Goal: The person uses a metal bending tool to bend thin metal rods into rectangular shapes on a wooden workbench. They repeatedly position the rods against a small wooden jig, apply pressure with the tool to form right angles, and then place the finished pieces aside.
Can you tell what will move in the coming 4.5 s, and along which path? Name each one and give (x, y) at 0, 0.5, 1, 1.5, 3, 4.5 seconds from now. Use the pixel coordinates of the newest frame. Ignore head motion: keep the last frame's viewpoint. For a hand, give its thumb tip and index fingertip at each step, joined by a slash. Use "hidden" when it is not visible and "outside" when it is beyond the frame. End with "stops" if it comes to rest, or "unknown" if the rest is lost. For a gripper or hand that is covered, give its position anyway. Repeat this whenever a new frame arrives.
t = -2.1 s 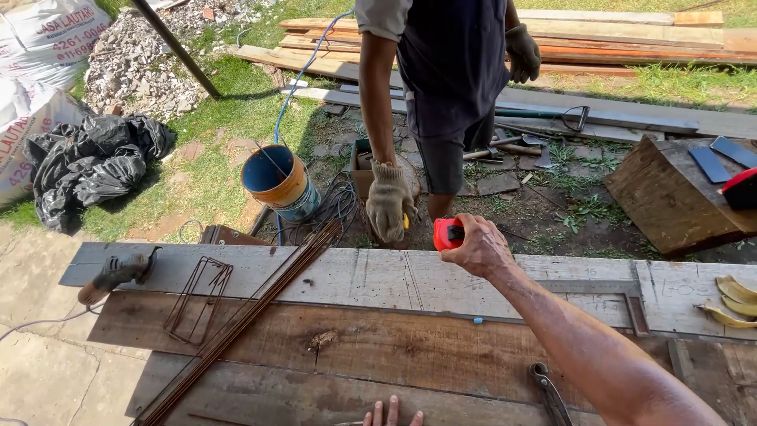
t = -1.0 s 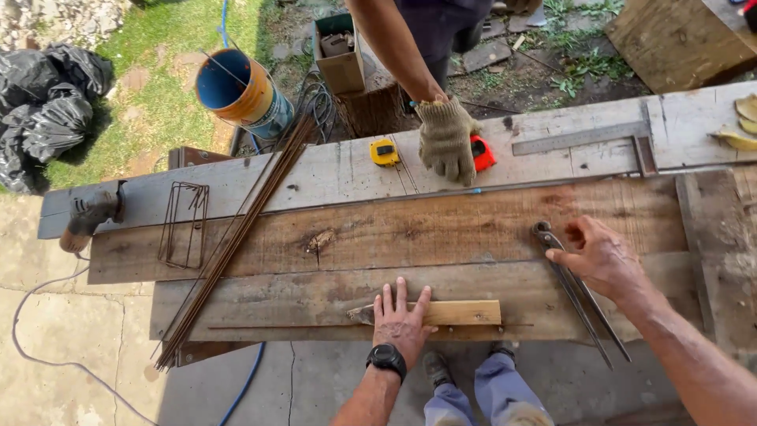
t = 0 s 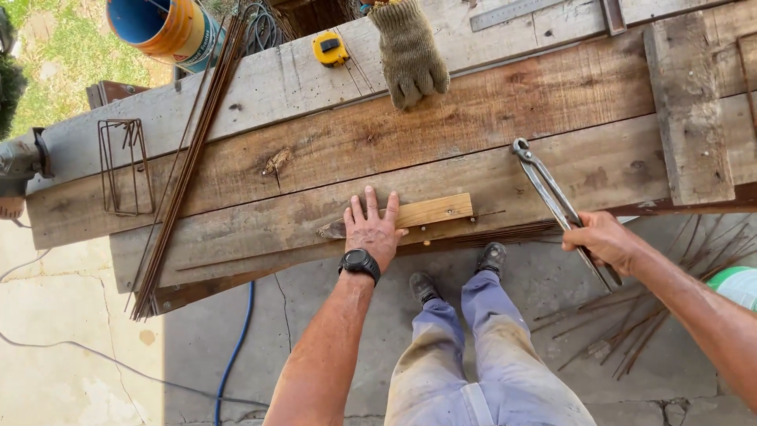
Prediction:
long steel pincers: (558, 207) (603, 175) (597, 167) (595, 188) (527, 253) (450, 301)
thin rusty metal rod: (337, 241) (337, 241) (337, 241) (337, 241) (335, 246) (393, 135)
left hand: (405, 230)/(394, 192) (404, 233)/(395, 194) (405, 235)/(394, 197) (406, 234)/(395, 196) (401, 235)/(394, 195) (369, 176)/(370, 168)
right hand: (563, 245)/(577, 236) (574, 222)/(559, 239) (606, 221)/(585, 220) (595, 243)/(574, 245) (522, 323)/(526, 318) (496, 297)/(487, 302)

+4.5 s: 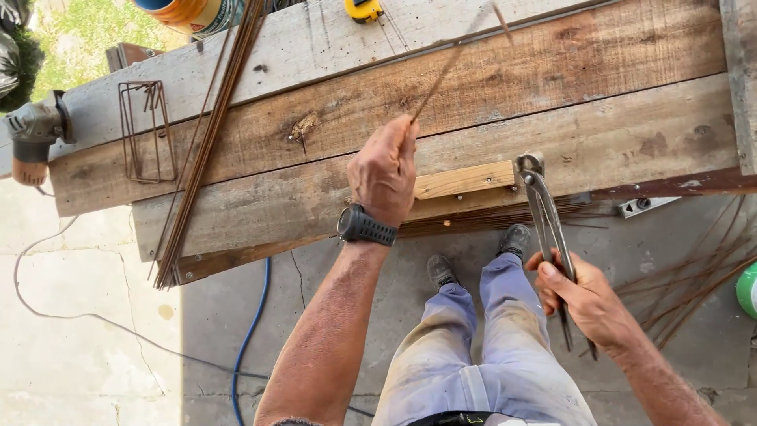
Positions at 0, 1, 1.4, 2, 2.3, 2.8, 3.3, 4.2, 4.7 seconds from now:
long steel pincers: (550, 237) (569, 161) (556, 156) (628, 200) (618, 218) (618, 203) (614, 200) (521, 264) (496, 262)
thin rusty metal rod: (435, 85) (490, 194) (531, 184) (542, 184) (562, 179) (567, 176) (562, 178) (533, 227) (522, 250)
left hand: (412, 128)/(412, 119) (390, 215)/(392, 217) (397, 213)/(406, 227) (393, 212)/(414, 227) (395, 211)/(415, 227) (396, 209)/(415, 224) (395, 209)/(415, 225) (398, 209)/(417, 228) (401, 210)/(422, 227)
right hand: (542, 265)/(530, 272) (596, 184)/(605, 168) (576, 179)/(589, 171) (639, 209)/(626, 204) (624, 220)/(612, 224) (619, 203)/(612, 218) (613, 203)/(627, 230) (494, 296)/(500, 292) (461, 277)/(468, 277)

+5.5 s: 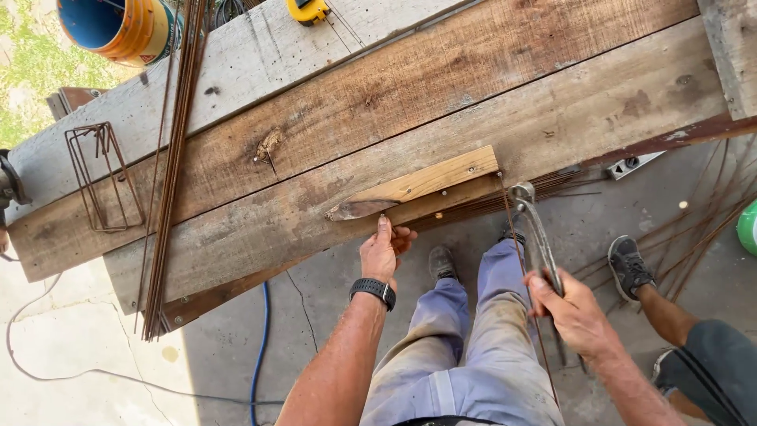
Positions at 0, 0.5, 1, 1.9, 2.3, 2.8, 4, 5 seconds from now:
long steel pincers: (541, 258) (546, 258) (536, 163) (520, 133) (588, 167) (604, 206) (590, 197) (524, 260)
thin rusty metal rod: (511, 225) (515, 226) (451, 152) (530, 160) (531, 161) (547, 155) (492, 177) (493, 183)
left hand: (384, 217)/(406, 234) (382, 218)/(405, 232) (368, 268)/(397, 254) (441, 208)/(455, 222) stops
right hand: (533, 279)/(524, 285) (525, 271)/(529, 275) (541, 206)/(547, 213) (539, 159)/(545, 139) (588, 181)/(611, 208) (608, 212)/(589, 216) (605, 239)/(616, 214) (512, 321)/(512, 318)

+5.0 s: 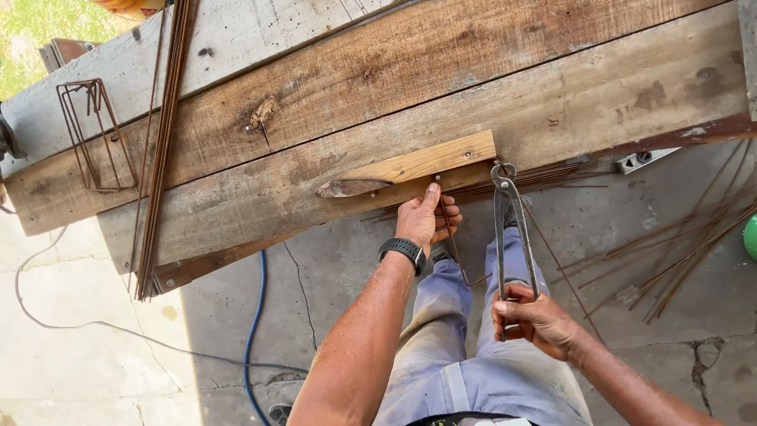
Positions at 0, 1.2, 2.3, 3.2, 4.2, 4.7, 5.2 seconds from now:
long steel pincers: (515, 248) (567, 234) (582, 221) (486, 99) (618, 178) (614, 165) (589, 201)
thin rusty metal rod: (491, 168) (502, 172) (498, 173) (406, 188) (456, 223) (461, 227) (455, 227)
left hand: (436, 183)/(451, 202) (434, 185)/(457, 213) (452, 200)/(459, 223) (366, 204)/(384, 229) (379, 196)/(400, 216) stops
right hand: (495, 308)/(496, 305) (542, 288)/(543, 289) (548, 278)/(553, 281) (528, 146)/(542, 140) (666, 189)/(642, 196) (650, 171)/(630, 189) (630, 259)/(626, 259)

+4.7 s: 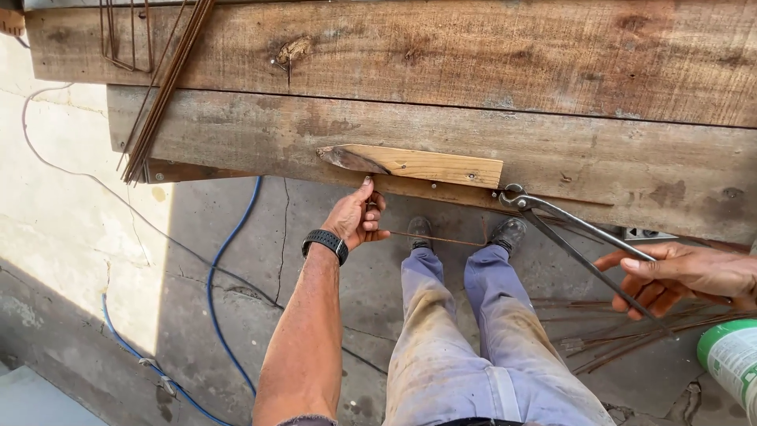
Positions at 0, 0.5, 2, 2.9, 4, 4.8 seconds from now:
long steel pincers: (591, 243) (554, 264) (499, 283) (522, 232) (525, 131) (544, 130)
thin rusty metal rod: (432, 238) (426, 235) (427, 231) (429, 237) (457, 249) (455, 249)
left hand: (370, 178)/(382, 205) (367, 177)/(382, 204) (361, 183)/(377, 211) (366, 192)/(379, 208) (437, 204)/(451, 208) (435, 192)/(440, 206)
right hand: (618, 263)/(595, 270) (562, 330)/(561, 328) (473, 319)/(465, 307) (481, 261)/(494, 256) (521, 205)/(536, 193) (536, 198)/(555, 194)

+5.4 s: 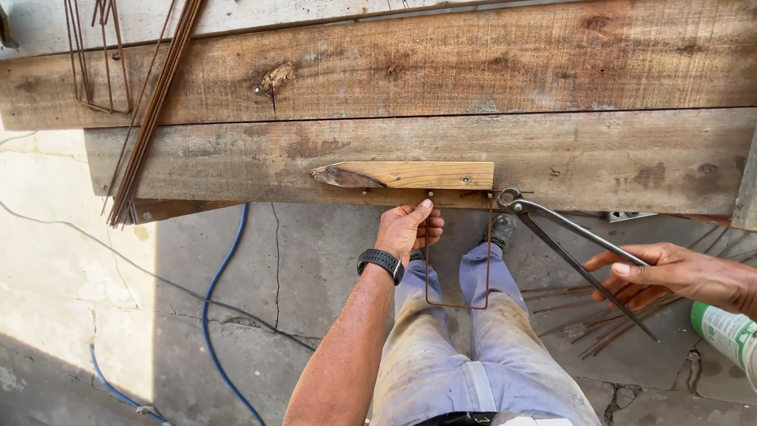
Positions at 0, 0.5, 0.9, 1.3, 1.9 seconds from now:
long steel pincers: (580, 248) (588, 234) (528, 275) (434, 257) (538, 312)
left hand: (431, 202)/(437, 214) (427, 202)/(433, 214) (431, 203)/(438, 216) (428, 207)/(434, 218) (440, 298)/(439, 298)
right hand: (610, 267)/(585, 271) (610, 249)/(611, 278) (528, 342)/(529, 319) (380, 282)/(388, 280) (533, 342)/(534, 344)

